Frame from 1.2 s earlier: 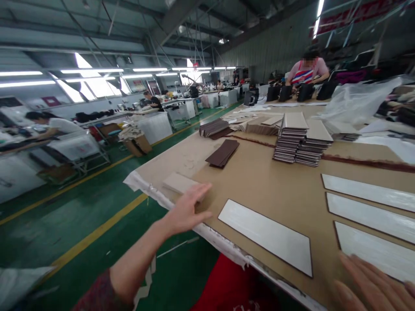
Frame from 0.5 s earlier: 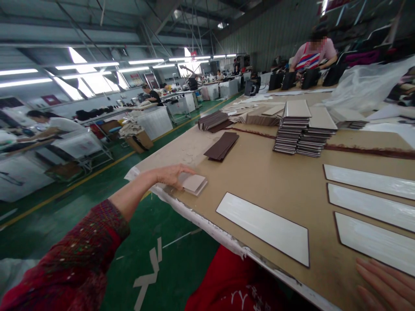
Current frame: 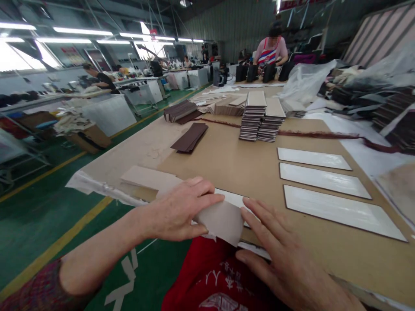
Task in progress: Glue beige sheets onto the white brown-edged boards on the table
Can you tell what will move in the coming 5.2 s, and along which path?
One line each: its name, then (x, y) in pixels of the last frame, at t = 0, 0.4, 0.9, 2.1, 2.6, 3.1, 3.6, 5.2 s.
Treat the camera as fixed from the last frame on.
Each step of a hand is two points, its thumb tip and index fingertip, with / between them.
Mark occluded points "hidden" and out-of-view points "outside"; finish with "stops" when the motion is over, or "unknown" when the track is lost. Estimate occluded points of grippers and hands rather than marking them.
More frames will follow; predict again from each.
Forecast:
white brown-edged board: (235, 200) (235, 200) (235, 200) (222, 209) (222, 208) (221, 206) (222, 206) (224, 215)
beige sheet: (206, 210) (219, 212) (264, 191) (222, 203) (220, 202) (219, 200) (221, 201) (224, 212)
left hand: (207, 224)/(222, 199) (230, 230)/(242, 200) (198, 212)/(200, 184) (192, 201)/(195, 181) (191, 200)/(196, 181) (192, 200)/(199, 189) (193, 201)/(199, 190) (197, 220)/(204, 201)
right hand: (248, 249)/(244, 210) (258, 240)/(248, 210) (299, 230)/(295, 199) (256, 218)/(248, 199) (256, 221)/(247, 201) (256, 222)/(246, 204) (255, 226)/(246, 205) (254, 275)/(244, 224)

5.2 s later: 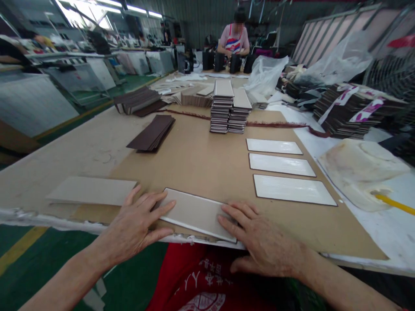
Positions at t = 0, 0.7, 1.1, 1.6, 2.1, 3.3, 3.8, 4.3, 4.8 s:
white brown-edged board: (198, 216) (279, 113) (250, 92) (242, 94) (242, 98) stops
beige sheet: (198, 213) (279, 112) (250, 90) (242, 93) (242, 97) stops
beige sheet: (92, 191) (92, 191) (92, 191) (92, 191) (92, 191) (92, 191) (106, 188) (154, 193) (229, 180)
left hand: (168, 228)/(174, 204) (170, 215)/(166, 189) unknown
right hand: (231, 269)/(219, 220) (310, 137)/(307, 121) (259, 97)/(259, 98) (246, 106)/(244, 104) (320, 171)/(314, 158) unknown

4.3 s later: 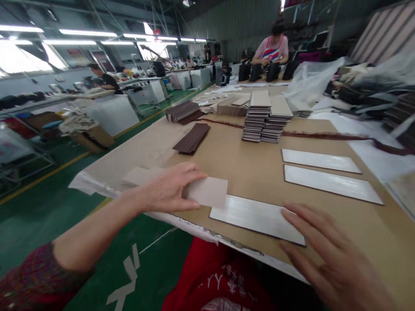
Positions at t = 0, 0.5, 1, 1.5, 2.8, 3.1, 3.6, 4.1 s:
white brown-edged board: (257, 218) (257, 218) (257, 218) (247, 215) (252, 216) stops
beige sheet: (195, 188) (261, 189) (271, 211) (263, 219) (258, 218) (249, 217) stops
left hand: (198, 204)/(206, 177) (232, 211)/(236, 170) (219, 220)/(218, 189) (217, 218)/(220, 192) (218, 216)/(221, 197) (217, 217)/(220, 199) stops
right hand: (282, 246)/(276, 213) (300, 226)/(299, 194) (311, 238)/(301, 205) (299, 234)/(286, 206) (293, 238)/(281, 207) (295, 242)/(281, 208) (298, 245)/(281, 211) (297, 241)/(282, 218)

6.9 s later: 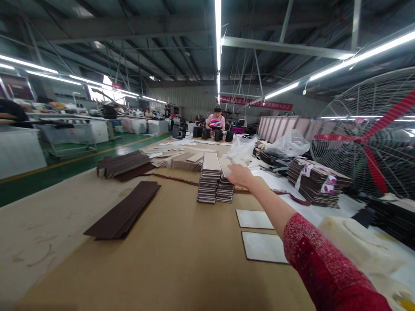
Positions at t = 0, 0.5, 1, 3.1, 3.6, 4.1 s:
right hand: (228, 177)/(230, 171) (226, 174)/(229, 169) (305, 245)/(299, 233) unknown

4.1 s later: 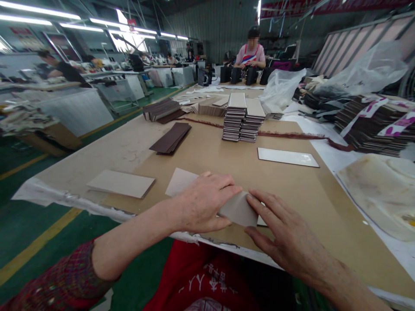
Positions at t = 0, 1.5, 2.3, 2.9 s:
white brown-edged board: (261, 220) (243, 211) (238, 212) (238, 211)
beige sheet: (217, 198) (247, 210) (239, 208) (239, 209)
left hand: (232, 218)/(242, 191) (208, 216)/(210, 188) (208, 214)/(212, 197) (207, 215)/(210, 198)
right hand: (253, 223)/(248, 195) (281, 225)/(270, 201) (278, 227)/(266, 203) (281, 230)/(266, 205)

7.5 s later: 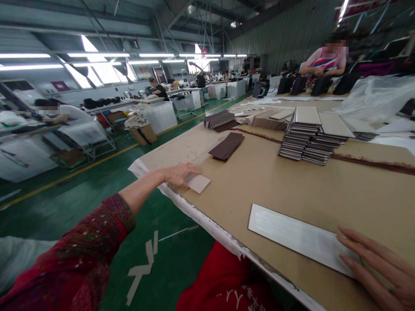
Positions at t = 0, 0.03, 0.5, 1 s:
beige sheet: (193, 180) (193, 180) (191, 179) (210, 180)
left hand: (188, 187)/(200, 174) (189, 186)/(200, 174) (186, 186)/(199, 174) (210, 192)/(218, 174)

